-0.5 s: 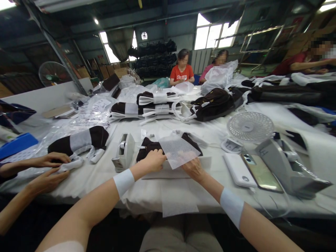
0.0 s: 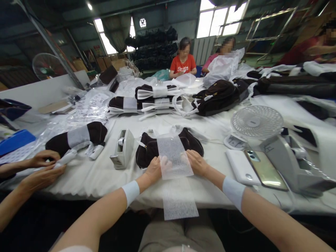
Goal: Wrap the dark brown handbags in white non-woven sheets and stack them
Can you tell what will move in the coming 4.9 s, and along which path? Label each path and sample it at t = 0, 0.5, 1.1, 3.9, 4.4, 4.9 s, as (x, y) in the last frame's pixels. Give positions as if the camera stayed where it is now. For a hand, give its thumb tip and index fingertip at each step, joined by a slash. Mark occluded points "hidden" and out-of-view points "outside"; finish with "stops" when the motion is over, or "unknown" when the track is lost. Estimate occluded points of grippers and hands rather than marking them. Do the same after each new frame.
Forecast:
dark brown handbag: (170, 149) (168, 151) (169, 150) (193, 145) (184, 148) (162, 158)
white non-woven wrapping sheet: (174, 155) (174, 155) (172, 161) hidden (174, 147) (167, 154)
right hand: (184, 159)/(183, 162) (182, 162)/(184, 143) (196, 163)/(193, 156) unknown

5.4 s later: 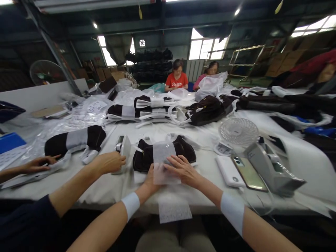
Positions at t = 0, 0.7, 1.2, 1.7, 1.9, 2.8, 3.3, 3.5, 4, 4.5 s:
white non-woven wrapping sheet: (166, 161) (166, 159) (165, 154) (165, 154) (164, 153) (165, 153) (165, 155) (166, 162) (166, 171) (167, 166)
left hand: (166, 174)/(169, 168) (160, 170)/(165, 163) (160, 172)/(165, 165) (157, 169)/(163, 162) (156, 166)/(161, 161) (163, 166)/(165, 159) (163, 164)/(165, 158) (162, 173)/(165, 166) (161, 193)/(165, 175) (164, 174)/(161, 178)
right hand: (175, 173)/(167, 166) (182, 182)/(170, 177) (166, 173)/(162, 161) (166, 173)/(163, 160) (166, 173)/(163, 159) (175, 182)/(169, 166) (176, 194)/(172, 193) (176, 224)/(168, 219) (176, 195)/(174, 195) (173, 163)/(176, 170)

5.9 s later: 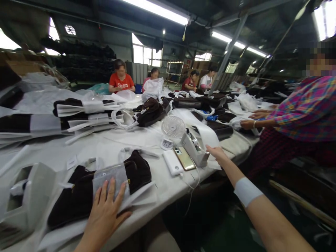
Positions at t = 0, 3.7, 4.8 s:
white non-woven wrapping sheet: (110, 182) (112, 179) (116, 176)
left hand: (128, 207)/(125, 183) (124, 202)/(125, 180) (105, 215)/(103, 195)

